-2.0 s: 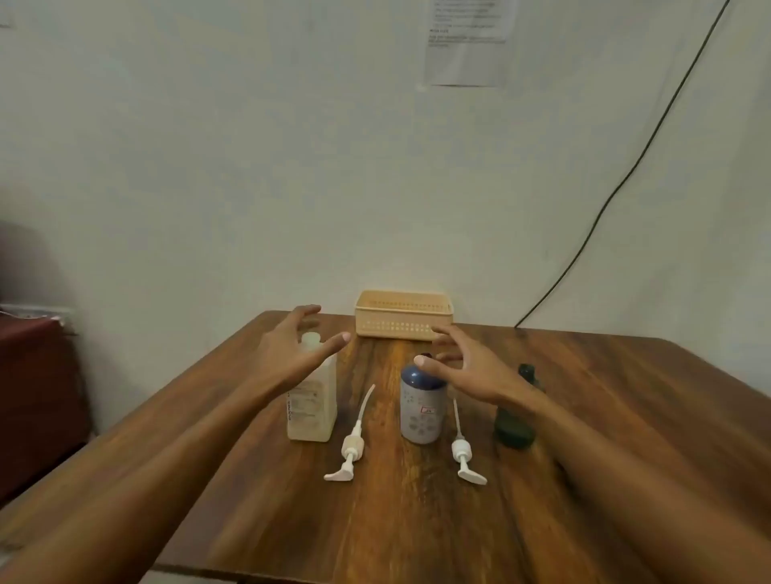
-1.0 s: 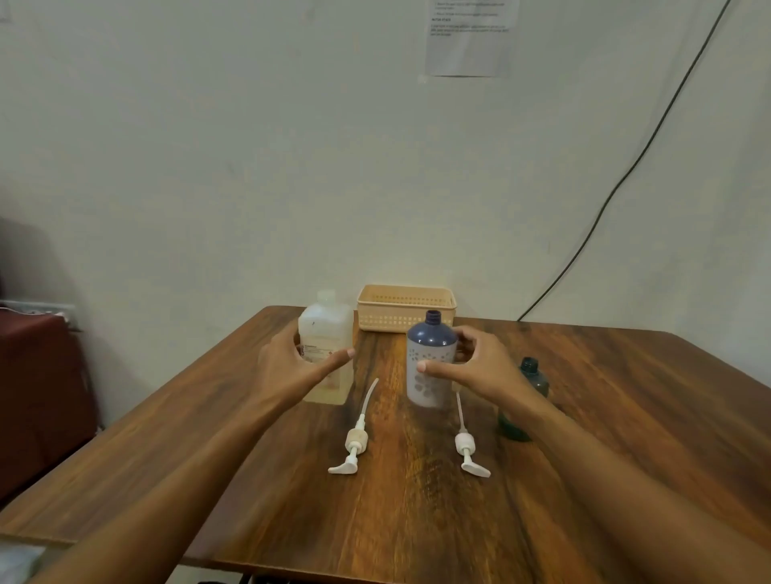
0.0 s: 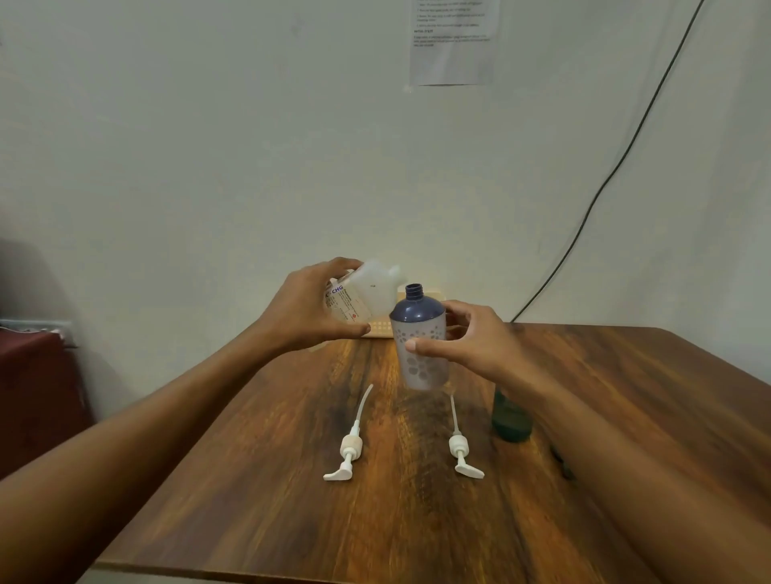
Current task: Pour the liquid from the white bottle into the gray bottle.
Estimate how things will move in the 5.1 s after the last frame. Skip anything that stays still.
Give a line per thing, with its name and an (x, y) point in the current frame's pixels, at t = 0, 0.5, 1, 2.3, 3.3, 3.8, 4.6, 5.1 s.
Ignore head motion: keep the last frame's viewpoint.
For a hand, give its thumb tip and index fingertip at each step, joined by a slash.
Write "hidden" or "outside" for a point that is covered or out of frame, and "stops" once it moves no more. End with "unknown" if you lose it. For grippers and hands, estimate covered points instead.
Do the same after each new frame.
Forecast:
gray patterned bottle with blue top: (420, 338) (420, 343) (419, 346) (417, 350) (417, 351) (419, 352) (423, 353) (425, 354)
left hand: (372, 326)/(363, 263) (366, 326)/(361, 259) (359, 323)/(364, 255) (353, 319)/(366, 252) (351, 320)/(366, 252) (354, 320)/(369, 253) (360, 321)/(373, 252) (362, 322)/(376, 254)

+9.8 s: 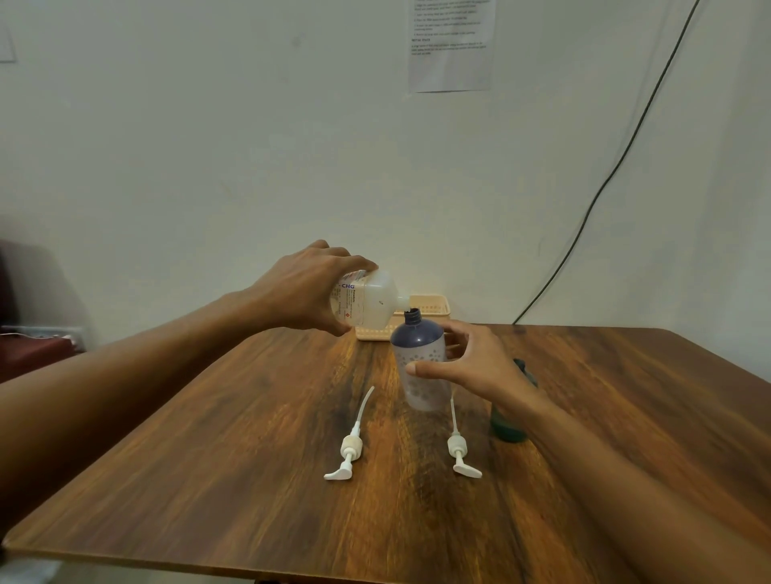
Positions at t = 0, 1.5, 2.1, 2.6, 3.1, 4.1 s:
white translucent bottle: (363, 297) (362, 303) (363, 304) (360, 318) (318, 360) (278, 394)
left hand: (359, 326)/(375, 259) (357, 330)/(375, 263) (358, 330)/(375, 263) (361, 342)/(367, 279) (341, 363)/(316, 322) (370, 354)/(346, 284)

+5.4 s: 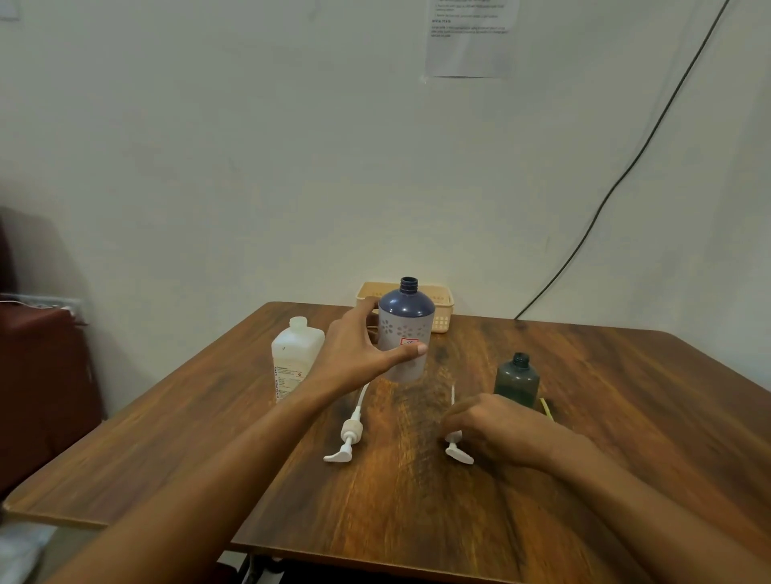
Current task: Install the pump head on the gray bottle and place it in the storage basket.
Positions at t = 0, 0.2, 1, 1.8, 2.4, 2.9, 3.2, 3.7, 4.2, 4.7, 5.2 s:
gray patterned bottle with blue top: (405, 331) (406, 330) (416, 339) (421, 342) (426, 345) (433, 349) (432, 346) (435, 346) (438, 347) (435, 343) (424, 280)
white pump head: (454, 436) (455, 362) (486, 205) (432, 285) (439, 290) (448, 292) (443, 289) (447, 286) (451, 291) (448, 286) (436, 227)
left hand: (423, 343)/(393, 298) (423, 343)/(392, 295) (433, 353)/(401, 302) (436, 355)/(405, 304) (442, 358)/(409, 305) (448, 358)/(418, 301) (446, 356)/(417, 301) (449, 357)/(420, 301) (451, 357)/(421, 302) (450, 353)/(421, 299) (438, 294)/(414, 255)
right hand: (451, 435)/(430, 429) (460, 371)/(444, 352) (487, 205)/(488, 193) (430, 292)/(428, 271) (422, 296)/(436, 289) (415, 299)/(430, 285) (438, 294)/(428, 288) (434, 290)/(429, 288) (439, 299)/(437, 296) (441, 288)/(432, 287) (424, 233)/(429, 231)

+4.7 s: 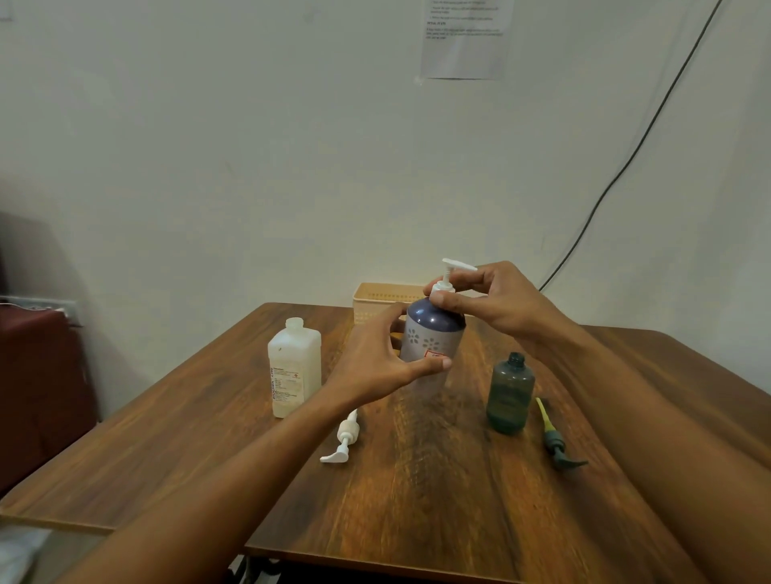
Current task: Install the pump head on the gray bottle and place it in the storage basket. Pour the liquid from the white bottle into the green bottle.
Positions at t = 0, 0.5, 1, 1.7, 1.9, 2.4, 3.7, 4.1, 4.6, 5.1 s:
white translucent bottle: (294, 367) (294, 367) (294, 367) (294, 367) (294, 367) (294, 367) (294, 367) (295, 370) (356, 321) (383, 302)
gray patterned bottle with blue top: (431, 343) (419, 279) (388, 243) (371, 279) (369, 284) (375, 283) (375, 283) (375, 283) (375, 283) hidden
white pump head: (443, 287) (431, 227) (394, 206) (373, 256) (371, 262) (372, 264) stops
green bottle: (510, 395) (510, 395) (510, 395) (510, 395) (510, 395) (510, 395) (510, 395) (510, 394) (464, 332) (450, 333)
left hand: (446, 353)/(417, 300) (434, 294)/(410, 256) (399, 255)/(383, 232) (357, 281)/(366, 273) (360, 285)/(367, 280) (362, 281)/(359, 267) (311, 344)/(296, 310) (316, 373)/(296, 344) (376, 318)/(359, 295) (401, 322)/(391, 262)
right hand: (436, 289)/(428, 288) (420, 234)/(424, 232) (387, 217)/(395, 215) (367, 266)/(378, 262) (366, 272)/(378, 269) (370, 270)/(381, 265) (518, 356)/(513, 340) (506, 406)/(510, 374) (457, 337)/(466, 310) (441, 337)/(452, 302)

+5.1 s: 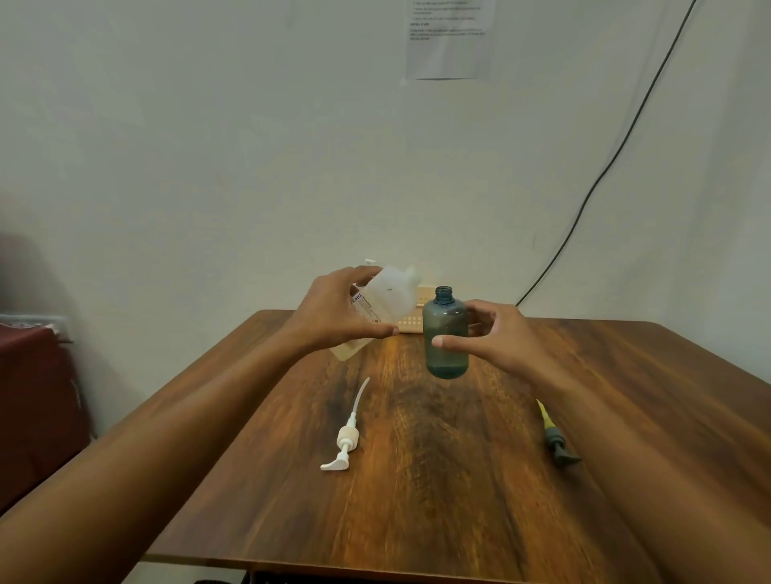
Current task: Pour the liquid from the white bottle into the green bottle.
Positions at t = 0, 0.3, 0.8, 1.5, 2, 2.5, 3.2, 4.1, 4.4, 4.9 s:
white translucent bottle: (377, 306) (386, 300) (388, 300) (388, 295) (389, 295) (388, 295) (388, 294) stops
green bottle: (446, 334) (443, 337) (445, 343) (442, 348) stops
left hand: (396, 325)/(384, 265) (394, 325)/(393, 262) (390, 325)/(395, 258) (385, 319)/(400, 251) (386, 317)/(404, 250) (383, 318)/(401, 251) (384, 316)/(403, 249) stops
right hand: (436, 338)/(446, 303) (434, 341)/(446, 301) (438, 349)/(447, 310) (436, 352)/(443, 316) stops

